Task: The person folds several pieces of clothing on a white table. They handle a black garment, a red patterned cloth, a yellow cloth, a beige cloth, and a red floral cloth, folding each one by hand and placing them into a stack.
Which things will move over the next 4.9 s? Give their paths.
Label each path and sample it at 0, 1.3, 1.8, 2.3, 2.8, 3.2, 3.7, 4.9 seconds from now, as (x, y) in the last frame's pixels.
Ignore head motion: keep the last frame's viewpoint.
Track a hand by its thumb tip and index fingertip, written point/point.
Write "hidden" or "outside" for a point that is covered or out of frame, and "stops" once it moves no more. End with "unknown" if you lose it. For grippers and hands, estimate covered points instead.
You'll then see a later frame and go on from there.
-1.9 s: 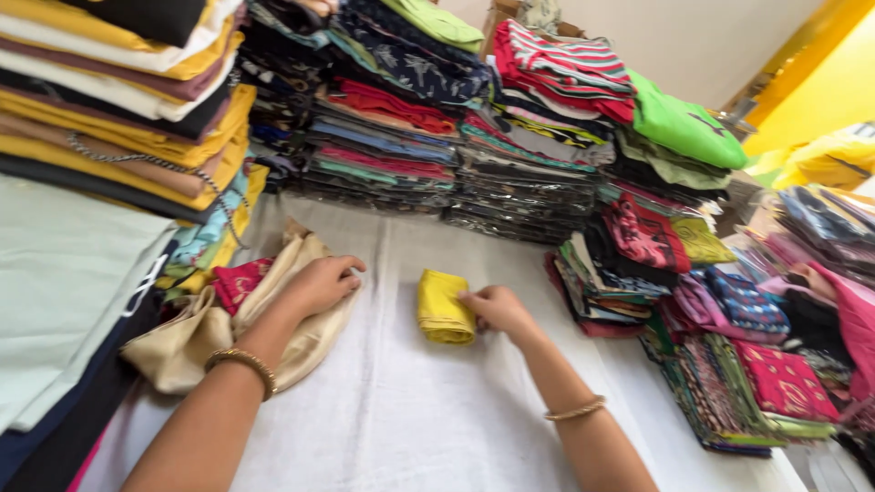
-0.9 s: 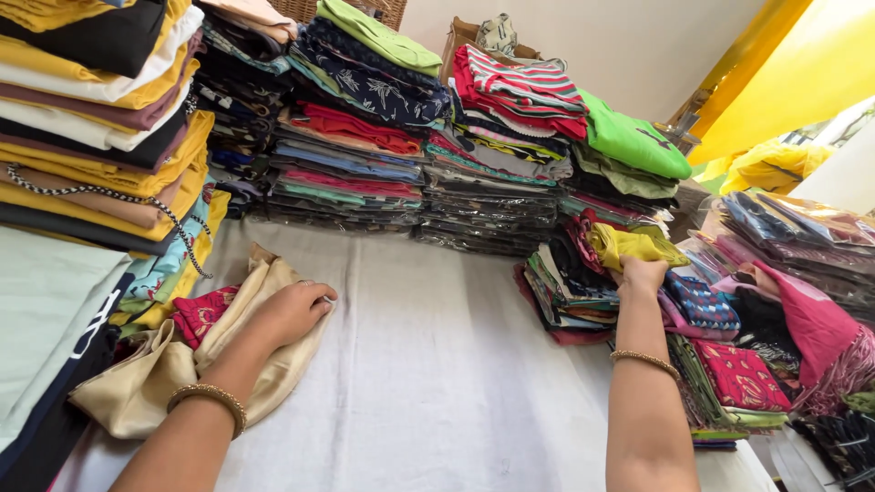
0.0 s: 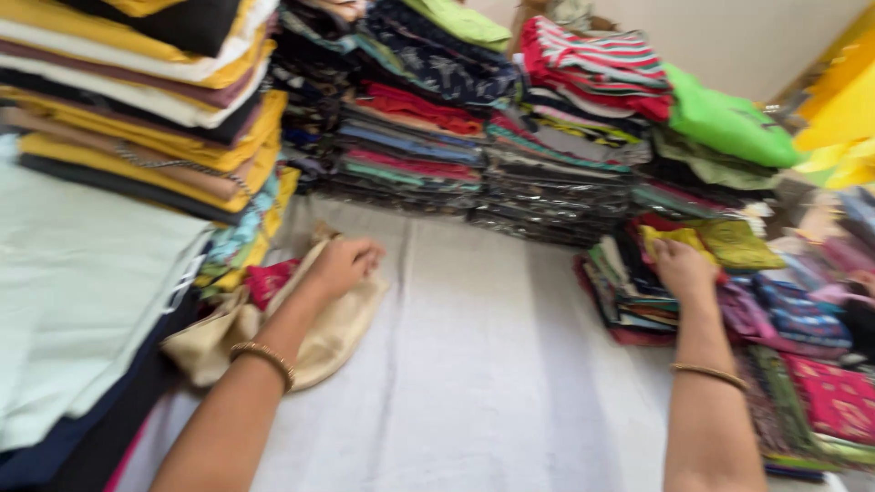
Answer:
small folded yellow cloth: (675, 243) (697, 248) stops
beige cloth with brown border: (301, 321) (531, 264) (487, 362) (484, 302) (469, 323) (432, 314) stops
left hand: (370, 260)/(378, 256) (410, 240)/(413, 233) (462, 187)/(471, 178) (391, 171)/(389, 157) (370, 195)/(362, 189) (348, 244)/(357, 218) (383, 372)/(399, 347) (363, 377)/(370, 354)
right hand: (660, 239)/(663, 239) (667, 258)/(667, 248) (637, 278)/(599, 247) (626, 302)/(620, 287) (618, 283)/(617, 284) (623, 245)/(625, 230) (578, 355)/(565, 342) (584, 402)/(580, 389)

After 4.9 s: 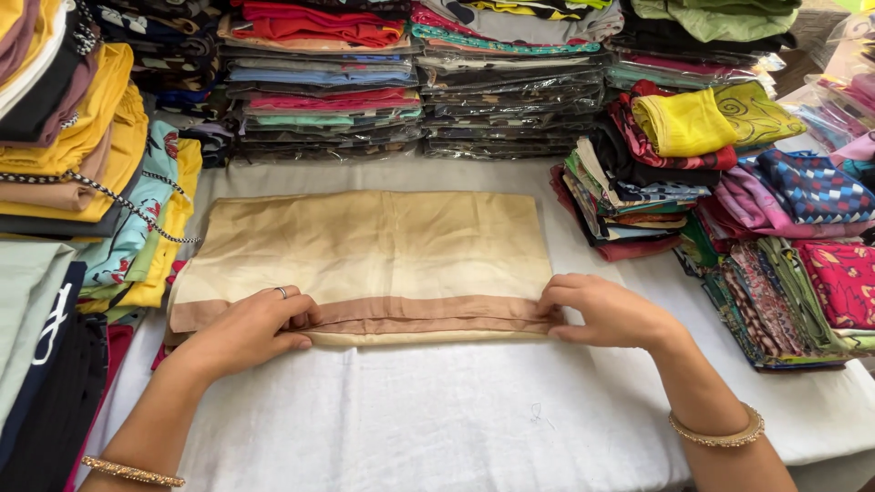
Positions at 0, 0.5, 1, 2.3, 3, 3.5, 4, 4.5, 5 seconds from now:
beige cloth with brown border: (369, 267) (373, 264) (396, 276) (453, 251) (433, 266) (347, 271) (345, 268) (437, 239) (424, 258)
left hand: (308, 348)/(313, 322) (296, 339)/(315, 321) (210, 321)/(228, 315) (212, 223)/(202, 221) (278, 235)/(279, 218) (268, 224)/(277, 211) (278, 224)/(277, 213) (310, 221)/(298, 189) (417, 313)/(417, 269)
right hand: (552, 327)/(547, 313) (553, 321)/(547, 314) (603, 325)/(594, 313) (657, 203)/(655, 194) (579, 232)/(584, 209) (341, 217)/(345, 193) (402, 212)/(411, 206) (491, 219)/(491, 209) (452, 221)/(464, 207)

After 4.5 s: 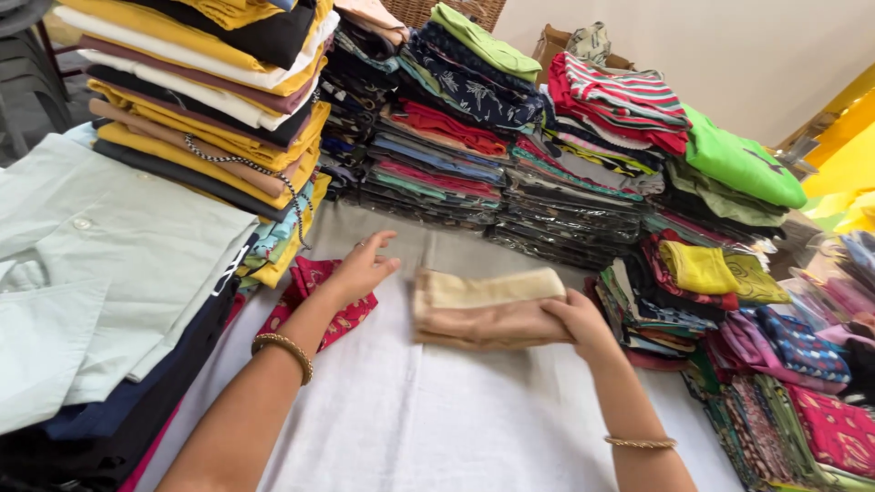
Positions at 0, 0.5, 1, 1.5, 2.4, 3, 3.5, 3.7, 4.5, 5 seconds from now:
beige cloth with brown border: (489, 307) (482, 319) (467, 315) (515, 285) (679, 256) (686, 241) (760, 251) stops
red floral cloth: (321, 303) (321, 303) (321, 303) (321, 303) (321, 303) (330, 300) (404, 278) (582, 240) (851, 242) (689, 271)
left hand: (393, 263)/(388, 235) (466, 364)/(469, 328) (424, 296)/(429, 282) (446, 322)/(449, 304) (438, 328)/(441, 309) (330, 259)/(332, 258) (376, 230)/(379, 233) (499, 243)/(502, 237) (579, 200)/(574, 189) (542, 271)/(548, 253)
right hand: (539, 302)/(536, 295) (506, 295)/(516, 288) (503, 295)/(506, 292) (532, 284)/(535, 250) (676, 264)/(702, 253) (672, 241)/(690, 234) (673, 216)/(669, 213) (582, 251)/(586, 217) (594, 302)/(609, 285) (703, 241)/(708, 240)

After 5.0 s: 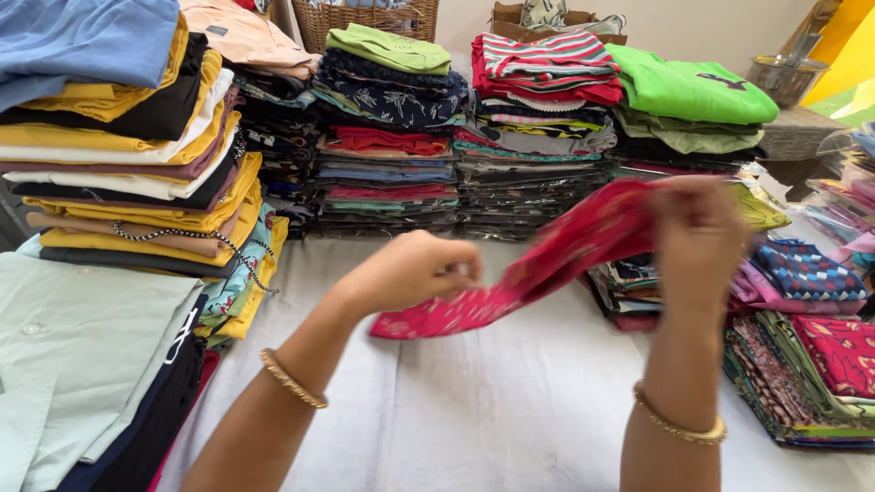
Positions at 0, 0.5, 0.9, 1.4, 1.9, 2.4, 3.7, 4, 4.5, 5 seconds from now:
red floral cloth: (540, 267) (563, 295) (538, 263) (509, 290) (481, 247) (545, 303) (447, 287) (448, 338) (463, 391) (468, 351)
left hand: (471, 280)/(477, 259) (553, 314)/(555, 262) (507, 225)/(515, 222) (525, 229)/(531, 219) (404, 168)/(411, 162) (460, 267)/(468, 251) (271, 305)/(281, 286) (238, 398)/(249, 386) (284, 393)/(293, 386) (351, 301)/(351, 295)
right hand: (642, 204)/(647, 201) (618, 210)/(625, 200) (646, 192)/(651, 188) (547, 241)/(542, 207) (658, 202)/(656, 198) (740, 200)/(749, 199) (664, 313)/(654, 304) (670, 405)/(656, 392) (668, 407)/(661, 399) (593, 311)/(585, 306)

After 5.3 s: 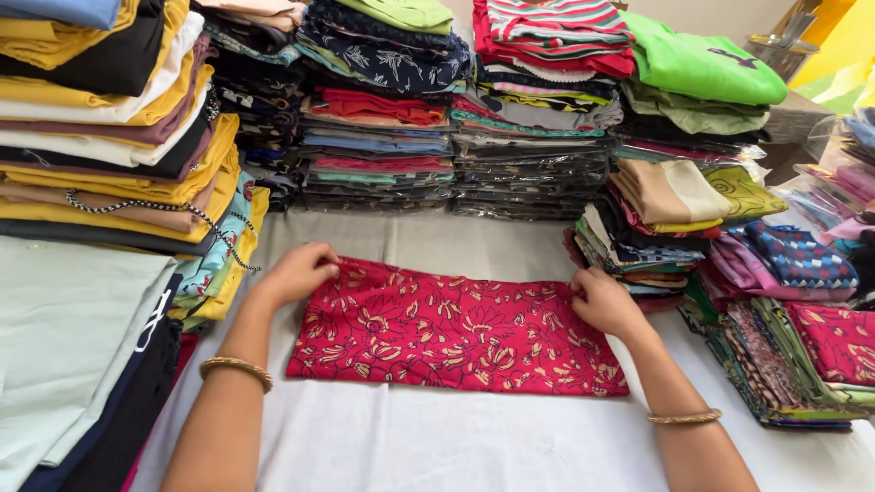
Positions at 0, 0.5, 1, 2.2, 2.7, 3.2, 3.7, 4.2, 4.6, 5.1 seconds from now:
red floral cloth: (458, 331) (440, 300) (438, 234) (441, 345) (436, 344) (433, 221) (447, 224) (437, 307) stops
left hand: (333, 273)/(331, 265) (290, 237)/(292, 231) (281, 185)/(278, 184) (415, 314)/(418, 286) (321, 286)/(315, 279) (251, 191)/(249, 182) (288, 180)/(289, 174) (307, 325)/(306, 312) (438, 292)/(430, 264) (349, 277)/(332, 250)
right hand: (581, 296)/(578, 288) (612, 279)/(618, 274) (595, 231)/(598, 225) (487, 316)/(483, 288) (560, 291)/(563, 281) (628, 227)/(626, 220) (611, 218)/(611, 208) (589, 342)/(584, 334) (447, 298)/(450, 272) (542, 284)/(556, 263)

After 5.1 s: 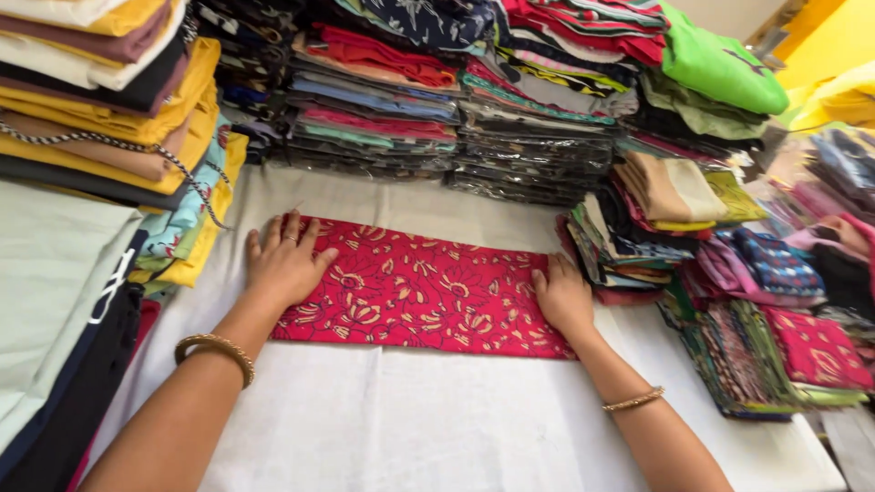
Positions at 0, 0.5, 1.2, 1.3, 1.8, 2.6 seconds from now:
red floral cloth: (424, 288) (439, 281) (400, 276) (399, 277) (392, 282) (395, 282)
left hand: (333, 252)/(315, 221) (291, 237)/(282, 217) (309, 238)/(310, 225) (307, 237)/(310, 225) (310, 234)/(313, 227) (378, 283)/(373, 246)
right hand: (535, 274)/(549, 253) (584, 290)/(586, 281) (385, 251)/(392, 221) (353, 265)/(359, 232) (343, 263)/(341, 253) (421, 264)/(427, 234)

